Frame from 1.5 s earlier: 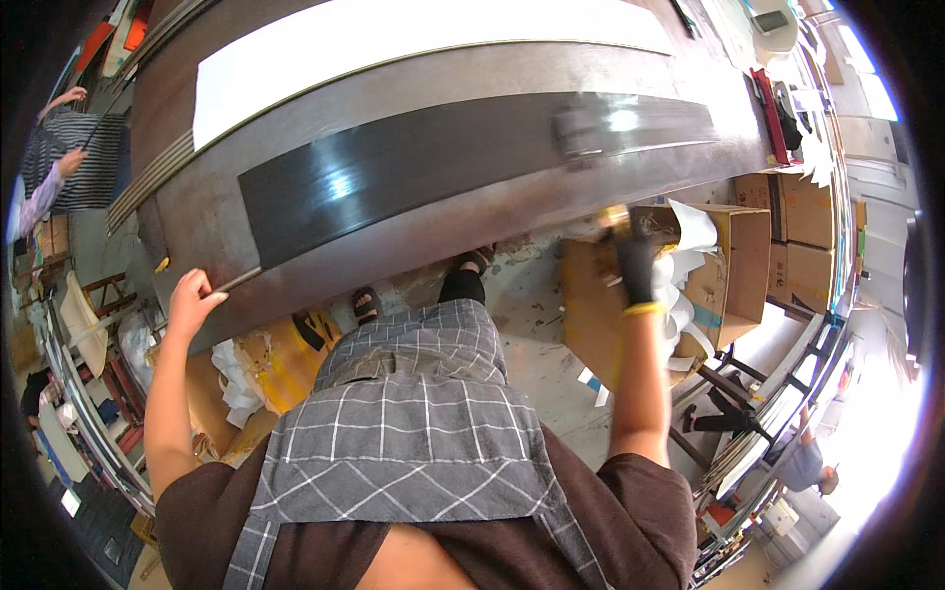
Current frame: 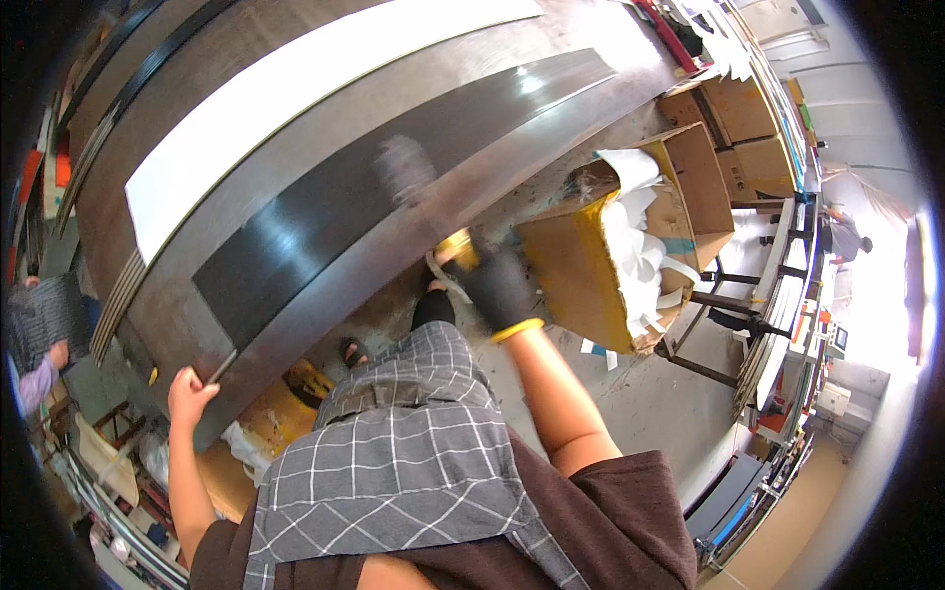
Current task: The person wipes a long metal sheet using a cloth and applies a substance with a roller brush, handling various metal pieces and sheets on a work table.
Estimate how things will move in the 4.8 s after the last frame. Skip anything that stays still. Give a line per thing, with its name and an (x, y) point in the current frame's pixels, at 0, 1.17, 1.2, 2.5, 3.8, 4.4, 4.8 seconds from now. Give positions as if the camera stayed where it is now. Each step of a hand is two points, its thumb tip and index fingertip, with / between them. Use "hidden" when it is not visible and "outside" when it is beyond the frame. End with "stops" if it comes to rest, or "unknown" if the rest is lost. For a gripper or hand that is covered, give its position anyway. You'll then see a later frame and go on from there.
yellow-handled heating iron: (428, 214) (652, 87) stops
metal rod with black sheet: (369, 184) (336, 213) (332, 215) (122, 151) hidden hidden hidden
metal rod with black sheet: hidden hidden hidden hidden (245, 153) (345, 224) (382, 196)
white backing paper strip: hidden hidden hidden hidden (216, 153) (333, 221) (380, 184)
left hand: (212, 389)/(192, 390) (214, 377)/(199, 384) (214, 375)/(200, 382) (70, 288)/(66, 299) (81, 400)/(90, 392) (180, 412)/(170, 411) (194, 407)/(184, 405)
right hand: (447, 255)/(463, 241) (245, 365)/(224, 307) (236, 374)/(213, 319) (165, 107)/(160, 119) (286, 140)/(245, 156) (311, 258)/(336, 219) (524, 113)/(553, 92)

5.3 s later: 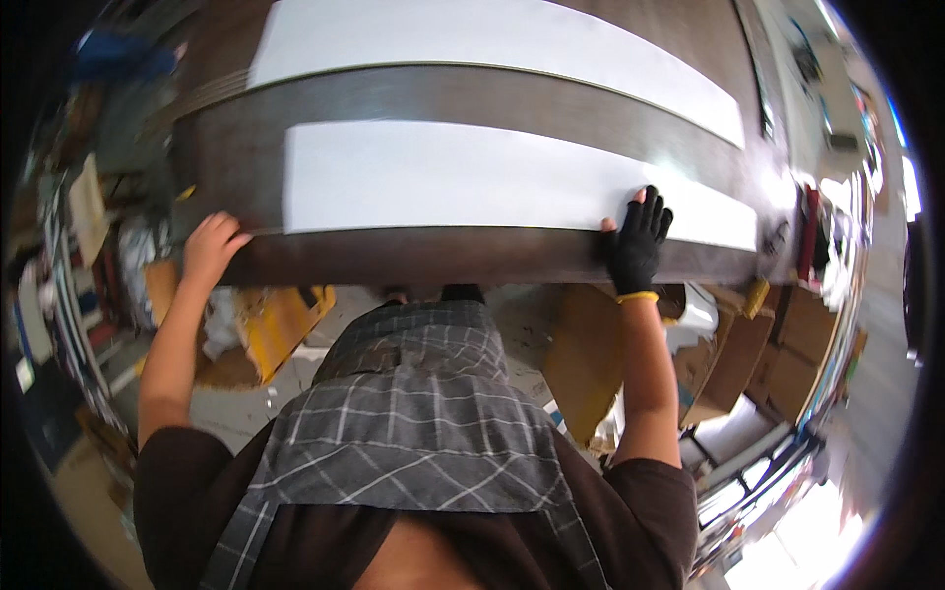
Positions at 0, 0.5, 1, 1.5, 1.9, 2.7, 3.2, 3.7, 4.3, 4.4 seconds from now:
yellow-handled heating iron: (768, 265) (768, 265) (768, 265) (768, 265) (768, 265) (768, 265) (748, 277) (277, 279) (754, 277) (749, 264)
metal rod with black sheet: (495, 184) (470, 183) (476, 183) (502, 174) (574, 197) (635, 201) (534, 162) (519, 176) (546, 174) (537, 175)
white backing paper strip: (495, 177) (440, 183) (469, 175) (708, 268) (697, 200) (708, 324) hidden hidden hidden hidden
left hand: (241, 241)/(230, 231) (261, 233)/(243, 230) (260, 232)/(242, 230) (272, 229)/(256, 220) (670, 238)/(661, 223) (577, 286)/(582, 258) (244, 251)/(228, 229) (244, 227)/(233, 222) (226, 236)/(217, 230) (222, 242)/(213, 237)
right hand: (601, 221)/(642, 192) (291, 250)/(290, 216) (357, 188)/(365, 180) (733, 359)/(737, 359) (655, 215)/(661, 211) (722, 315)/(722, 326) (715, 282)/(714, 284) (319, 304)/(345, 275) (748, 286)/(737, 284) (746, 284)/(734, 280)

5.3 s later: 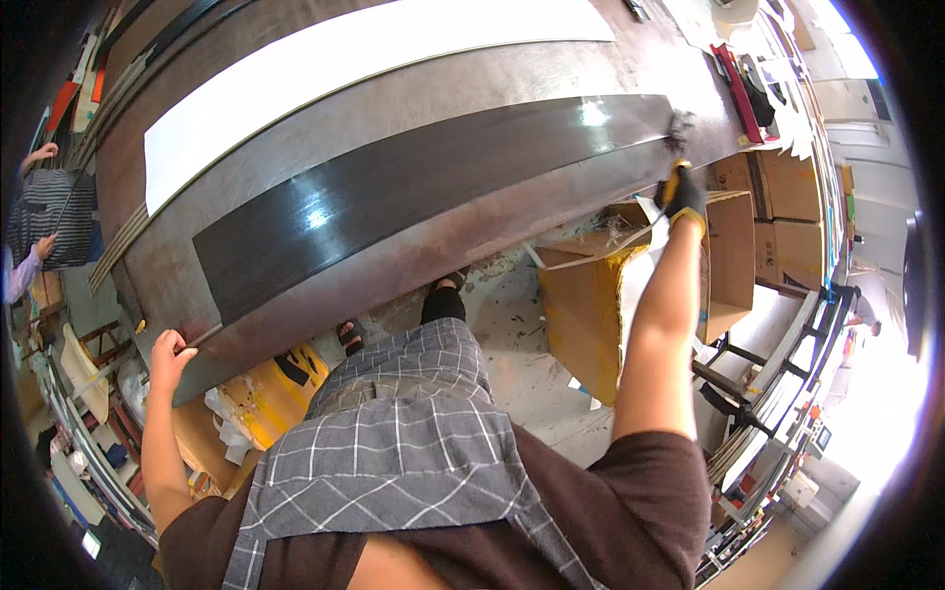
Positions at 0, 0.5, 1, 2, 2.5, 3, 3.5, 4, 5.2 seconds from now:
yellow-handled heating iron: (678, 150) (235, 333) (669, 148) (651, 145) (700, 120) stops
metal rod with black sheet: (436, 173) (415, 169) (429, 178) (424, 179) (450, 171) (356, 202) (329, 230) (169, 84) hidden
left hand: (191, 354)/(177, 351) (199, 344)/(182, 342) (194, 358)/(177, 352) (192, 361)/(176, 355) (183, 370)/(172, 371) (199, 343)/(188, 346) (174, 377)/(160, 376) (54, 235)/(49, 243) (101, 277)/(110, 282)
right hand: (675, 161)/(667, 167) (283, 351)/(291, 323) (668, 163)/(661, 172) (648, 169)/(646, 180) (632, 111)/(661, 104) (228, 354)/(216, 290) (442, 212)/(417, 203) (215, 10)/(185, 43) (142, 262)/(133, 216)

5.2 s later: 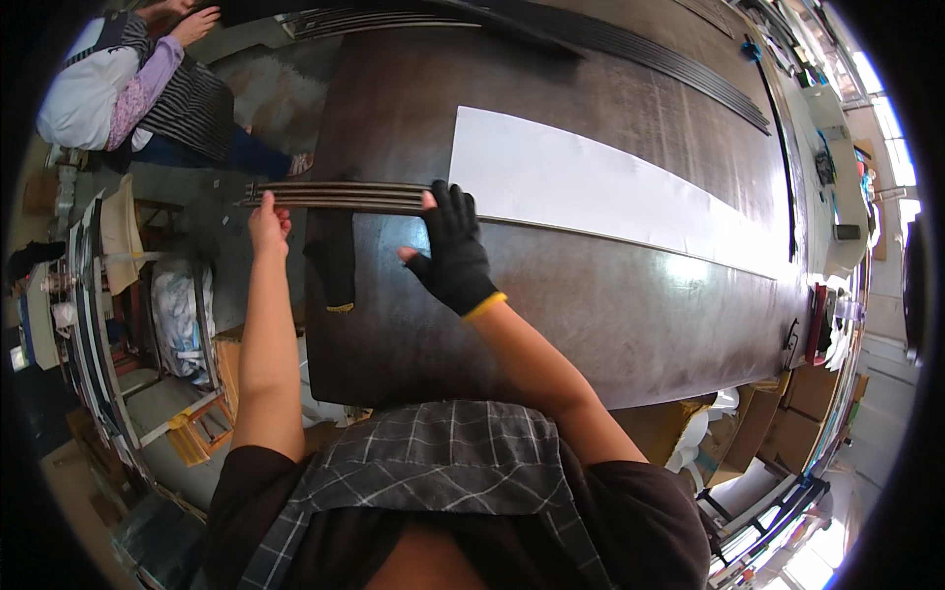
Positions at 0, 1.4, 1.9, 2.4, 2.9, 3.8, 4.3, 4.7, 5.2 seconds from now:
metal rod with black sheet: (591, 199) (633, 337) (632, 333) (632, 342) (630, 344) (630, 344) (626, 344) (616, 334) (666, 357)
white backing paper strip: (598, 184) (631, 330) (622, 322) (631, 329) (632, 318) (632, 318) (629, 313) (726, 350) (694, 297)
left hand: (266, 188)/(273, 201) (340, 356)/(332, 350) (390, 363)/(377, 353) (429, 358)/(412, 353) (433, 359)/(414, 354) (434, 357)/(415, 352) (435, 357)/(414, 352) (406, 356)/(389, 352) (700, 380)/(694, 355)
right hand: (404, 249)/(430, 196) (706, 335)/(732, 328) (709, 349)/(736, 330) (456, 401)/(465, 359) (505, 358)/(513, 350) (501, 354)/(507, 348) (496, 350)/(503, 344) (765, 426)/(771, 429) (680, 342)/(686, 333)

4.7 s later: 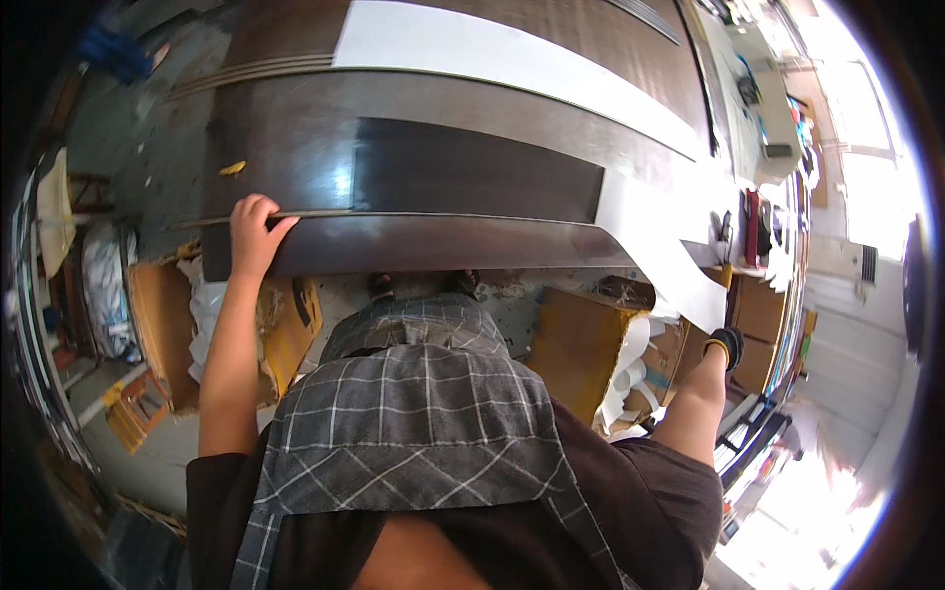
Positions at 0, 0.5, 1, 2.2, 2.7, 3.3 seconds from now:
yellow-handled heating iron: (725, 246) (725, 246) (725, 246) (684, 264) (364, 234) (708, 254)
metal rod with black sheet: (517, 180) (575, 194) (737, 242) (533, 186) stops
white backing paper strip: (657, 251) (629, 184) (743, 393) hidden hidden hidden
left hand: (295, 219)/(276, 213) (622, 222)/(611, 206) (743, 257)/(722, 258) (296, 221)/(286, 201) (273, 215)/(260, 210) (244, 230)/(236, 220)
right hand: (715, 316)/(723, 322) (597, 210)/(603, 204) (711, 385)/(716, 394) (652, 296)/(662, 289) (379, 283)/(392, 254) (701, 262)/(692, 265)

